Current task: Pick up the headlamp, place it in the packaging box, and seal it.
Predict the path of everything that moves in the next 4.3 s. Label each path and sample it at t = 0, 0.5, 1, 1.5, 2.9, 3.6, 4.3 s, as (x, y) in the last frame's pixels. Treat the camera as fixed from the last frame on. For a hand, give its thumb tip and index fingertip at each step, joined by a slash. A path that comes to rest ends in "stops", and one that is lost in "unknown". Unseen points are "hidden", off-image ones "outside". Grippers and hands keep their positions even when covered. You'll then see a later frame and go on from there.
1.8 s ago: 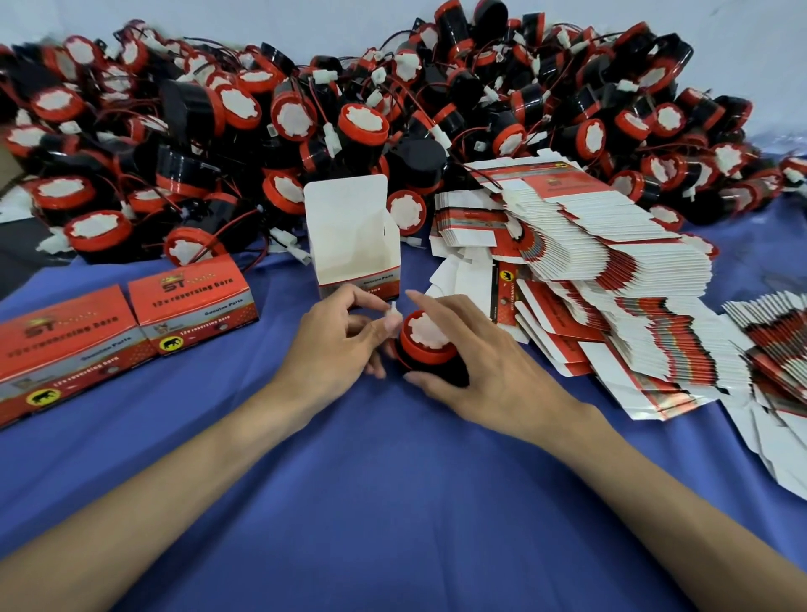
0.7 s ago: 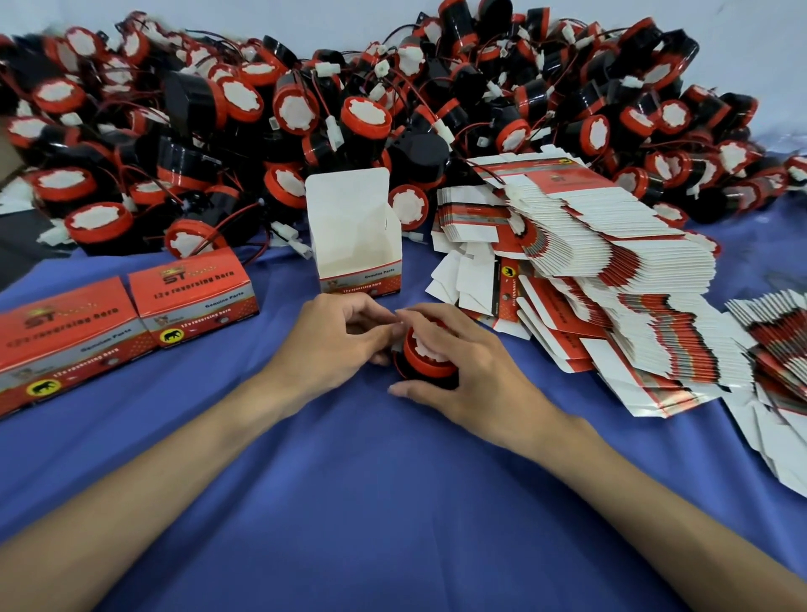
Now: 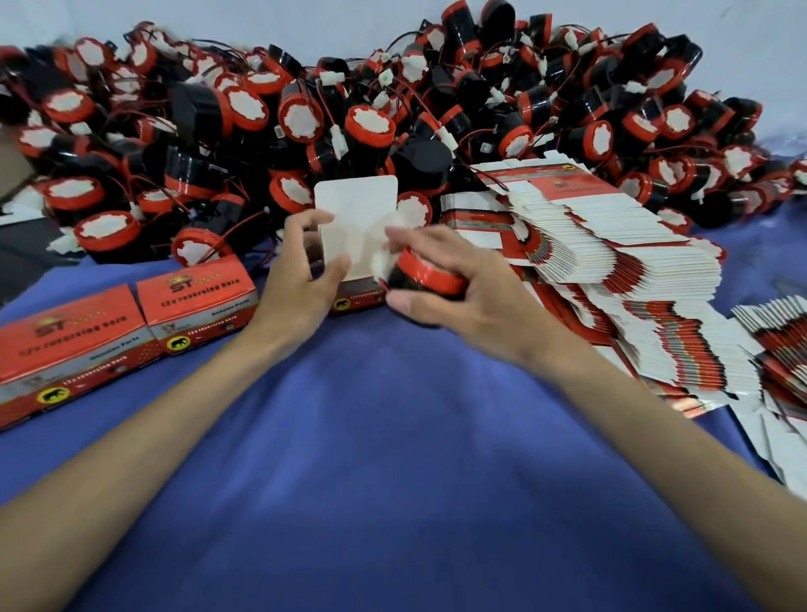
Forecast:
red and black headlamp: (426, 283) (377, 255) (378, 255) (374, 273) (371, 281) stops
red and white packaging box: (357, 259) (379, 283) (378, 283) (384, 283) (378, 286) stops
left hand: (348, 256)/(334, 217) (389, 305)/(340, 249) (387, 306)/(340, 248) (389, 300)/(350, 242) (342, 274)/(352, 244) (340, 270)/(347, 255) (330, 268)/(329, 275)
right hand: (387, 295)/(378, 239) (358, 285)/(325, 221) (360, 283)/(359, 221) (382, 288)/(398, 261) (388, 292)/(375, 282) (390, 291)/(395, 288) (395, 294)/(414, 292)

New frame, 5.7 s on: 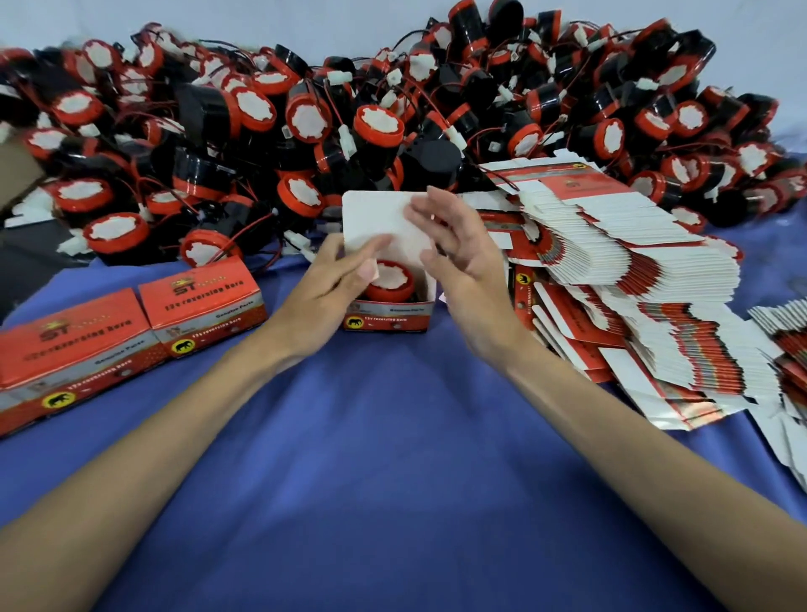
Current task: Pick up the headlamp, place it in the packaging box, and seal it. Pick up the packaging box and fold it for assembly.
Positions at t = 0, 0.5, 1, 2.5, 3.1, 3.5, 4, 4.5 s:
red and white packaging box: (388, 285) (391, 289) (392, 300) (392, 298) (244, 284) (260, 295) stops
red and white packaging box: hidden hidden hidden hidden (480, 239) (477, 242) (387, 263) (405, 238)
left hand: (372, 262)/(384, 224) (380, 277)/(377, 218) (382, 286)/(392, 251) (380, 301)/(385, 257) (330, 286)/(312, 281) (389, 316)/(395, 296) (398, 288)/(410, 293) (364, 267)/(374, 243)
right hand: (419, 254)/(422, 198) (418, 242)/(419, 227) (404, 280)/(398, 253) (402, 290)/(391, 271) (483, 292)/(479, 292) (483, 289)/(470, 278) (436, 250)/(421, 249) (405, 272)/(430, 218)

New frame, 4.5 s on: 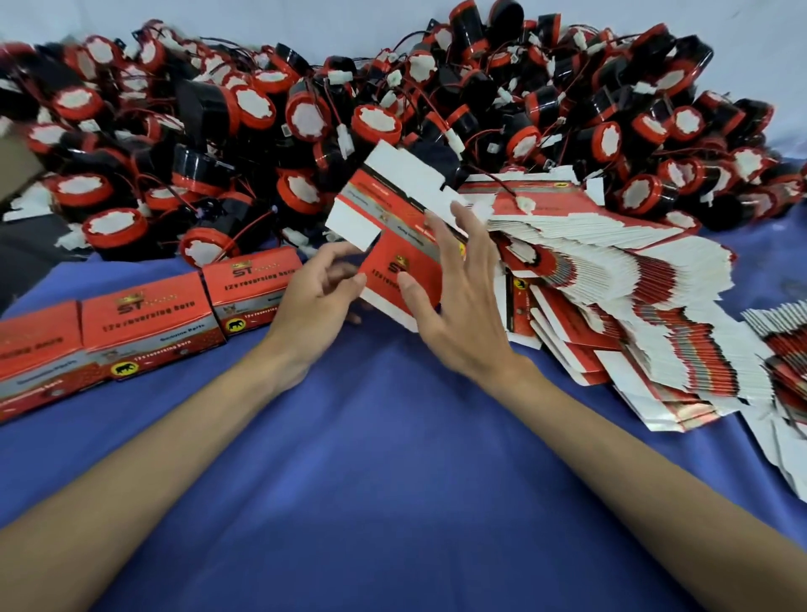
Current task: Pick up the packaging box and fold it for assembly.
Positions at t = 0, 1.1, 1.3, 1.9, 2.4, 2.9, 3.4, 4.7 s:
red and white packaging box: (401, 237) (403, 252) (407, 251) (411, 250) (418, 253) (388, 252) (358, 249) (369, 277)
left hand: (361, 265)/(370, 242) (429, 317)/(399, 223) (420, 304)/(397, 223) (405, 309)/(406, 239) (416, 310)/(408, 235) (378, 297)/(356, 215) (318, 267)/(337, 202) (333, 240)/(384, 229)
right hand: (401, 271)/(427, 217) (398, 285)/(395, 258) (405, 287)/(414, 244) (448, 256)/(429, 219) (440, 267)/(426, 254) (419, 282)/(413, 235) (415, 284)/(385, 230) (417, 246)/(416, 185)

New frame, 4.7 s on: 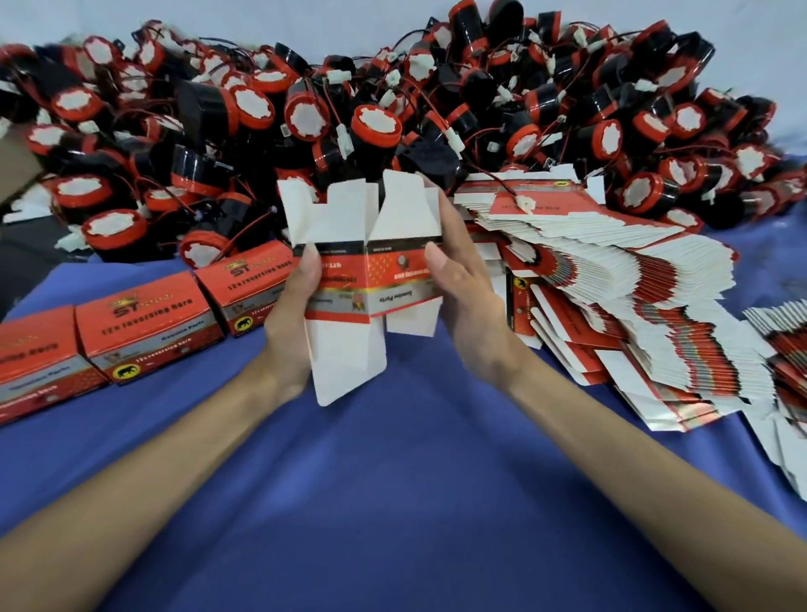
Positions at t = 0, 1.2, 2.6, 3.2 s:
red and white packaging box: (368, 278) (373, 286) (383, 304) (379, 321)
left hand: (331, 241)/(382, 229) (345, 251)/(348, 212) (361, 250)/(356, 219) (348, 260)/(379, 245)
right hand: (416, 246)/(415, 185) (406, 245)/(396, 205) (435, 230)/(417, 226) (409, 249)/(397, 226)

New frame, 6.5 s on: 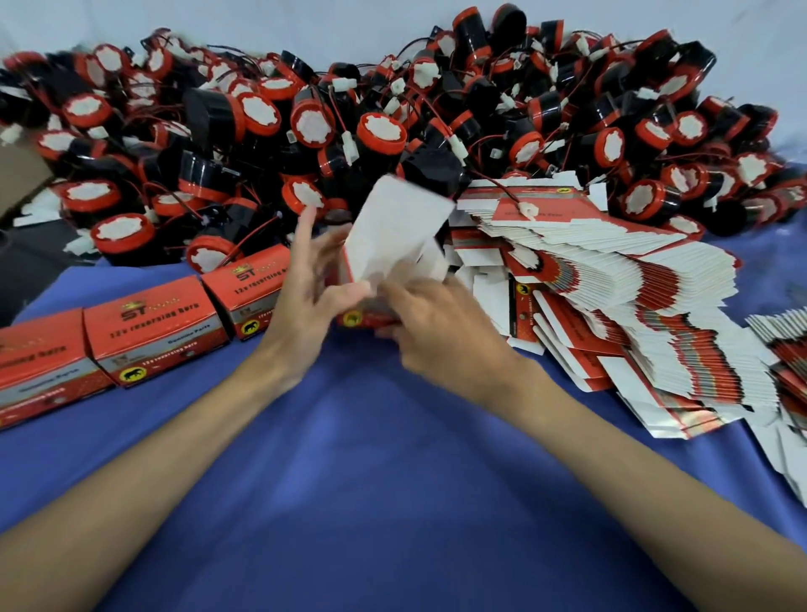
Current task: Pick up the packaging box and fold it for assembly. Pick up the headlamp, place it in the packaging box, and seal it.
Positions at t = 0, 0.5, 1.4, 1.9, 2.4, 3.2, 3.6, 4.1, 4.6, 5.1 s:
red and white packaging box: (391, 268) (379, 293) (381, 312) (377, 312) (383, 301) (367, 279) (369, 264) stops
red and black headlamp: (419, 219) (419, 219) (419, 219) (419, 219) (419, 219) (457, 201) (438, 350) (409, 328) (424, 320) (402, 317)
left hand: (377, 288)/(336, 209) (376, 255)/(371, 275) (381, 269)/(389, 259) (374, 300)/(385, 256) (393, 313)/(367, 228) (388, 291)/(336, 237) (393, 301)/(378, 255) (428, 352)/(421, 295) (435, 327)/(439, 276) (396, 297)/(430, 280)
right hand: (390, 319)/(380, 295) (433, 257)/(412, 266) (414, 267)/(398, 257) (404, 294)/(402, 260) (414, 279)/(432, 223) (430, 203)/(451, 174) (406, 390)/(440, 321) (437, 350)/(457, 289) (421, 372)/(449, 351) (466, 368)/(480, 373)

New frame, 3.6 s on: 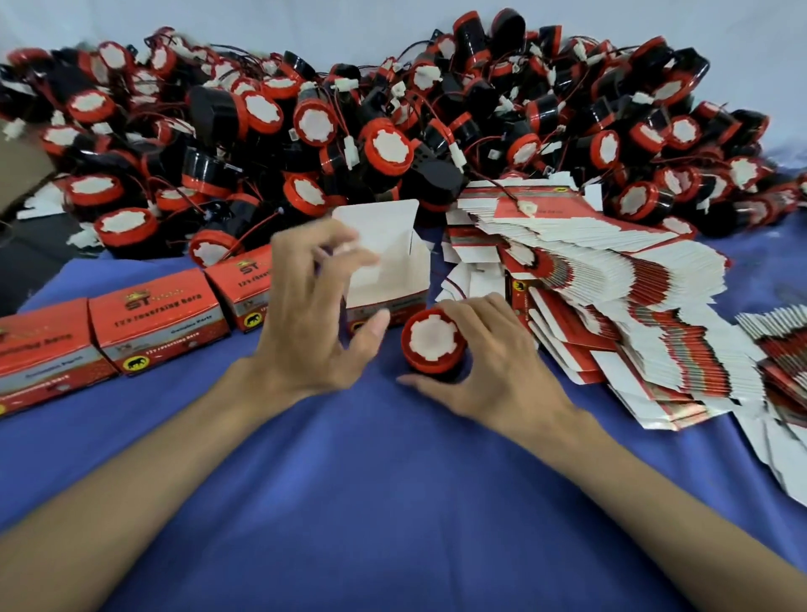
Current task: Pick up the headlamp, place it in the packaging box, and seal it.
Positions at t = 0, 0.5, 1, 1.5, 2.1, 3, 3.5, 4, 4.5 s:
red and white packaging box: (385, 271) (385, 271) (385, 271) (385, 271) (385, 271) (385, 271) (385, 271) (384, 299) (382, 279)
red and black headlamp: (434, 342) (405, 317) (420, 311) (399, 306) (402, 309) (426, 331) (424, 322) (354, 226) (389, 273)
left hand: (391, 292)/(376, 248) (424, 342)/(418, 287) (431, 318)/(435, 269) (393, 286)/(426, 273) (404, 284)/(429, 278) (443, 344)/(448, 289) (434, 326)/(435, 277) (354, 265)/(358, 247) (355, 287)/(347, 258)
right hand: (402, 381)/(436, 315) (433, 342)/(453, 283) (417, 362)/(445, 343) (460, 356)/(475, 363) (428, 349)/(432, 361) (501, 278)/(444, 279) (407, 341)/(425, 263) (355, 252)/(319, 200) (383, 299)/(343, 277)

